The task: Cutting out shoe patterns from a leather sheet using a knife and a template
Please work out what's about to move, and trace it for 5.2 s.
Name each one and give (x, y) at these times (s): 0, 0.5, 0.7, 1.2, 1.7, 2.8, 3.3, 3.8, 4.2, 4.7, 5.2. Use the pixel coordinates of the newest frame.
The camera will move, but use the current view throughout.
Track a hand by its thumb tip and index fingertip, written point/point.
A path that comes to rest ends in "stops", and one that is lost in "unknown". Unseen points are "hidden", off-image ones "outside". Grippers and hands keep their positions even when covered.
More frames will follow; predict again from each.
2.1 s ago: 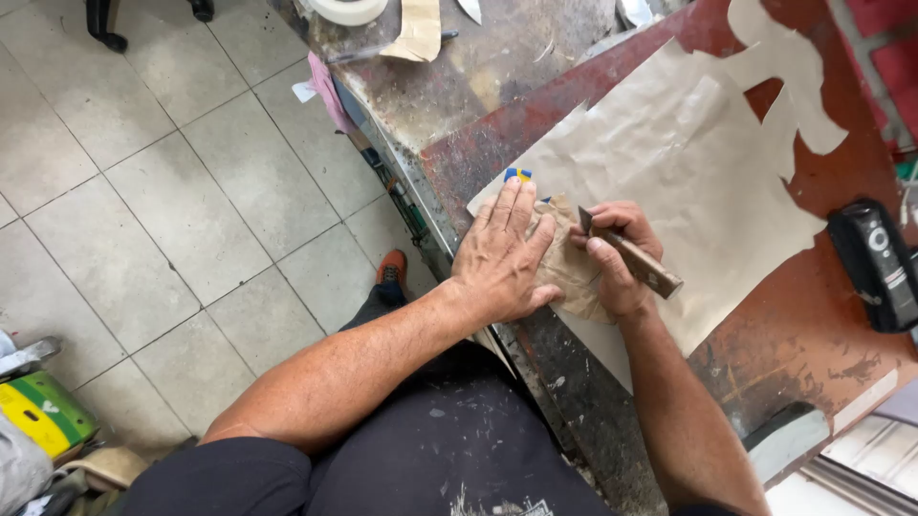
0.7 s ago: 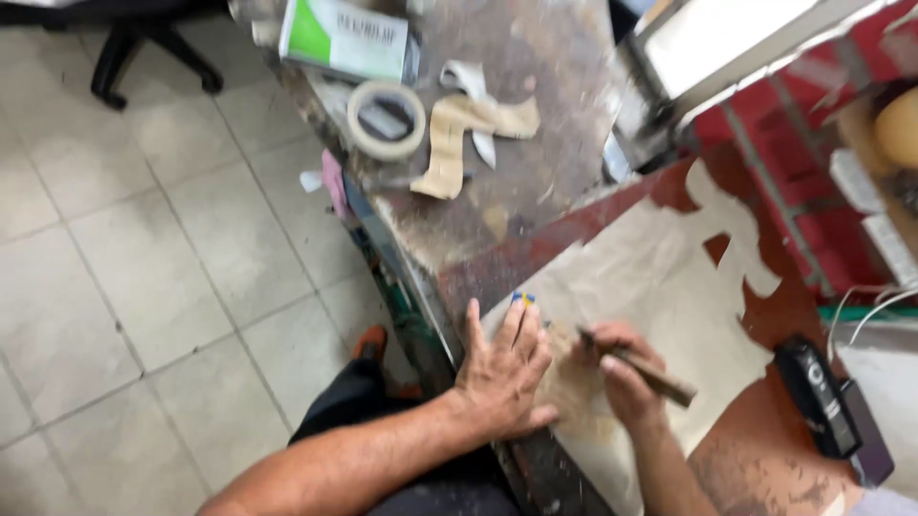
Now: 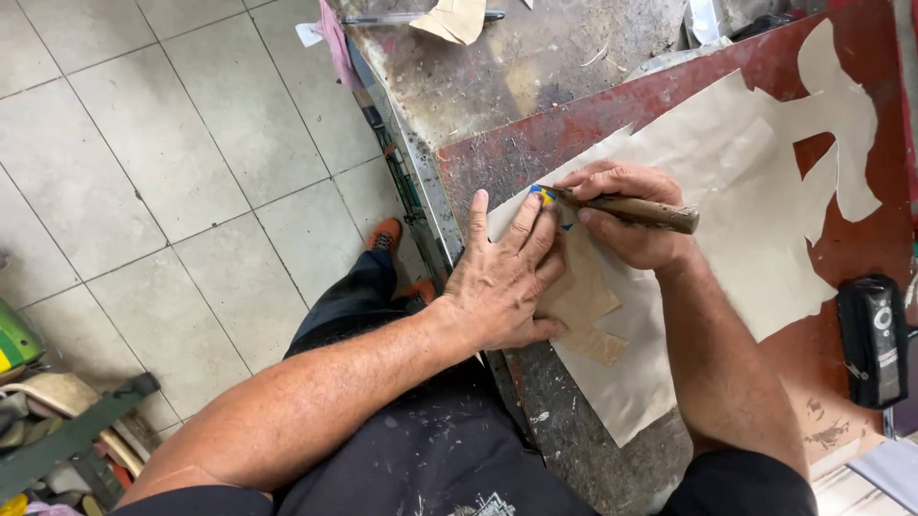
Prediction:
wooden-handled knife: (628, 209) (622, 197) (624, 194) (633, 206) (644, 221) (624, 204) (630, 209) (633, 219) (648, 237) (605, 231) (602, 245)
left hand: (557, 332)/(556, 245) (558, 331)/(556, 247) (557, 330)/(555, 248) (562, 326)/(554, 249) (562, 326)/(556, 246) (562, 331)/(558, 253) (558, 327)/(556, 245) (558, 327)/(555, 240) (564, 329)/(551, 239) (535, 246)/(536, 229) (531, 256)/(533, 235)
right hand: (573, 211)/(575, 199) (567, 202)/(568, 192) (570, 202)/(570, 190) (584, 208)/(581, 200) (600, 215)/(598, 211) (564, 206)/(565, 194) (585, 209)/(586, 203) (587, 221)/(591, 211) (609, 216)/(620, 205) (575, 206)/(583, 203) (574, 213)/(581, 212)

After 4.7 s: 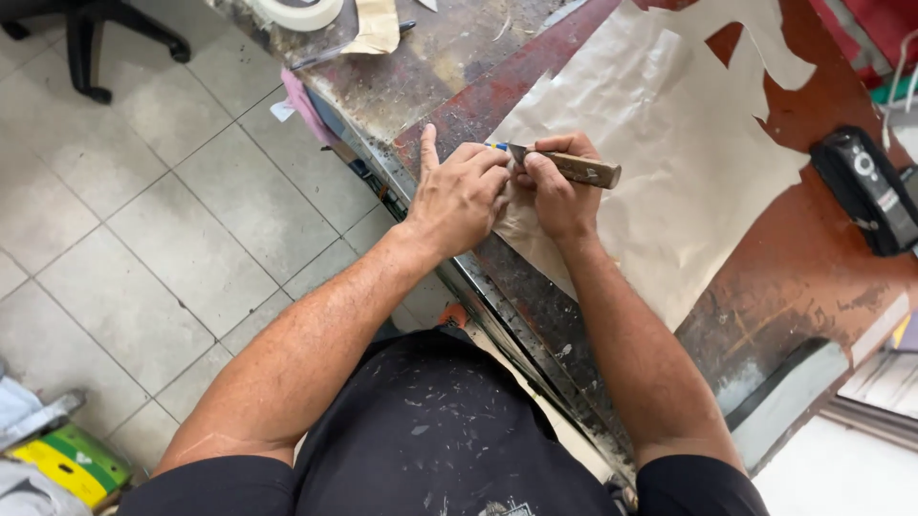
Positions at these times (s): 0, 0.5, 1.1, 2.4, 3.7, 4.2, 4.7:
wooden-handled knife: (565, 165) (565, 176) (563, 179) (573, 185) (575, 135) (584, 132) (594, 133)
right hand: (531, 152)/(538, 148) (531, 157)/(538, 155) (534, 161)/(542, 157) (526, 194)/(530, 176) (558, 157)/(543, 162) (561, 144)/(552, 154) (577, 135)/(567, 150)

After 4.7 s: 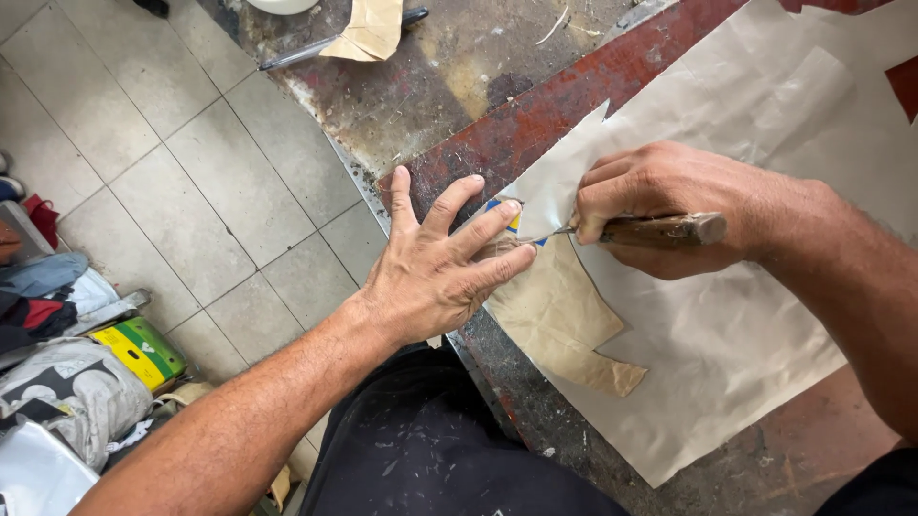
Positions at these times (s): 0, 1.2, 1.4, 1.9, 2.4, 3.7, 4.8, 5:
wooden-handled knife: (637, 231) (617, 337) (631, 323) (640, 277) (636, 266) (674, 326) (697, 308) (697, 343)
left hand: (504, 264)/(526, 256) (515, 277)/(518, 269) (552, 301)/(530, 259) (569, 336)/(553, 268) (562, 335)/(561, 263) (569, 333)/(582, 291) (573, 341)/(588, 316) (573, 334)/(589, 311)
right hand: (612, 225)/(593, 247) (572, 292)/(590, 291) (587, 284)/(601, 281) (592, 253)/(599, 242) (586, 245)/(588, 233) (614, 309)/(620, 297) (641, 325)/(637, 317) (644, 338)/(634, 327)

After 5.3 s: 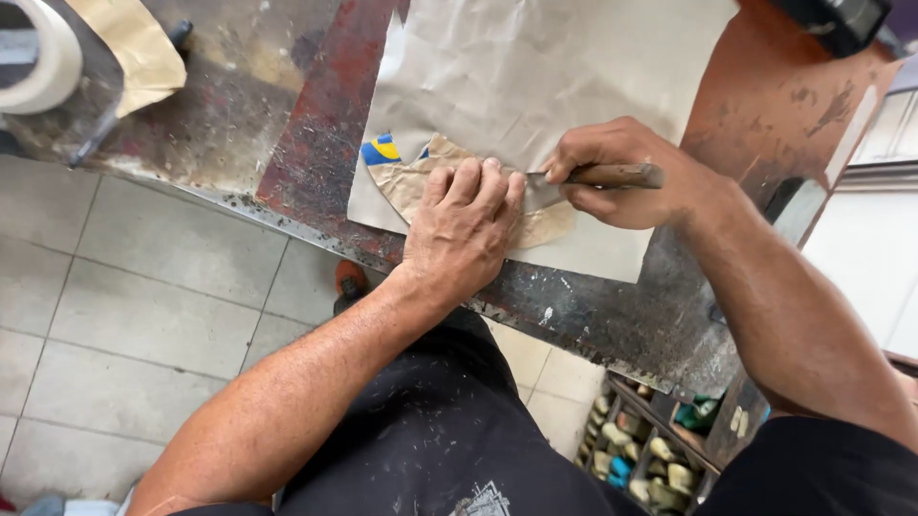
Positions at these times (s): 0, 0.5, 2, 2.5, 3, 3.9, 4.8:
wooden-handled knife: (600, 175) (600, 191) (572, 260) (588, 245) (589, 170) (604, 189) (587, 178)
left hand: (506, 216)/(517, 179) (504, 216)/(518, 179) (508, 219)/(517, 180) (509, 220)/(516, 184) (520, 219)/(512, 188) stops
right hand: (568, 183)/(553, 182) (561, 196)/(561, 192) (538, 231)/(547, 229) (540, 239)/(539, 232) (551, 208)/(545, 201) (562, 212)/(558, 216) (581, 205)/(568, 213)

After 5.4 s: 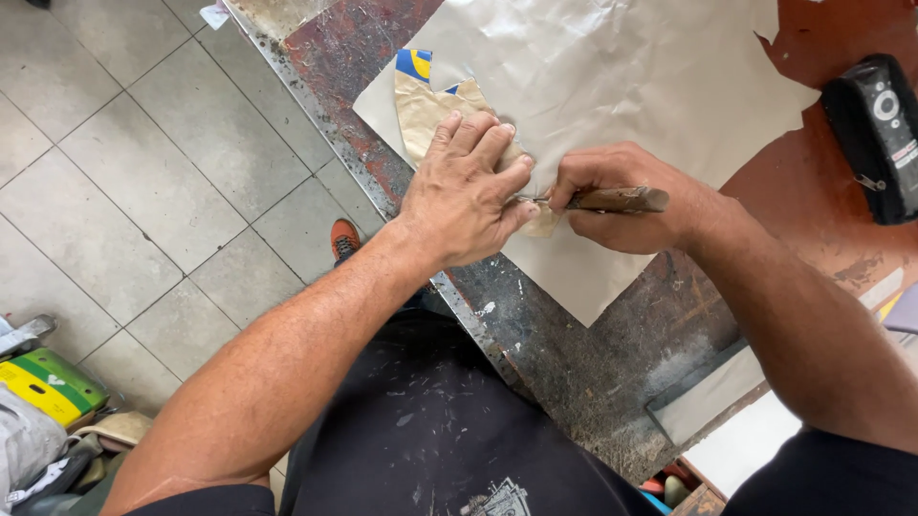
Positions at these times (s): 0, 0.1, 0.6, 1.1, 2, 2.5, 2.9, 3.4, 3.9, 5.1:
wooden-handled knife: (602, 201) (604, 199) (640, 217) (648, 231) (610, 249) (600, 262) (606, 262) (605, 264) stops
left hand: (536, 208)/(525, 173) (537, 209)/(525, 169) (538, 216)/(530, 164) (537, 217)/(529, 165) (537, 221)/(520, 180) (530, 208)/(523, 167) (536, 210)/(539, 196) (541, 208)/(532, 212) (543, 207)/(543, 208) (542, 200)/(543, 201)
right hand: (581, 209)/(567, 216) (581, 208)/(568, 215) (599, 224)/(588, 220) (614, 223)/(601, 229) (571, 225)/(584, 219) (566, 229)/(576, 225) (570, 229)/(580, 227) (572, 231)/(585, 225) (571, 229)/(587, 224) (574, 232)/(584, 235)

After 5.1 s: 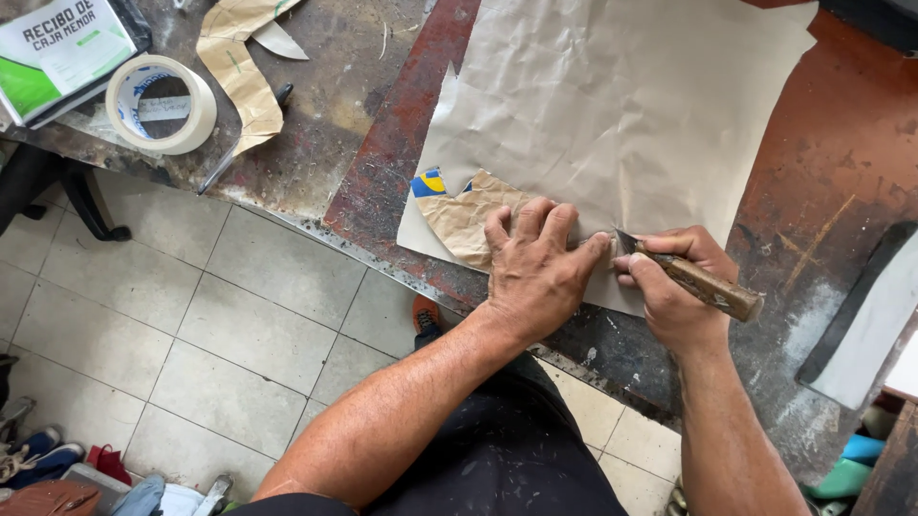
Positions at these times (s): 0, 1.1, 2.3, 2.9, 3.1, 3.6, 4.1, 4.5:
wooden-handled knife: (688, 275) (666, 286) (698, 303) (636, 311) (632, 308) (638, 313) (632, 303) (626, 314)
left hand: (594, 246)/(596, 246) (595, 250)/(600, 239) (592, 254)/(597, 242) (602, 256)/(576, 249) (526, 239)/(538, 225) (504, 252)/(479, 218) (477, 190)/(453, 213) (466, 177)/(474, 188)
right hand: (637, 253)/(648, 252) (631, 255)/(640, 253) (644, 286)/(661, 281) (640, 301)/(637, 298) (653, 306)/(627, 291) (666, 312)/(622, 285) (657, 316)/(614, 283) (631, 332)/(607, 287)

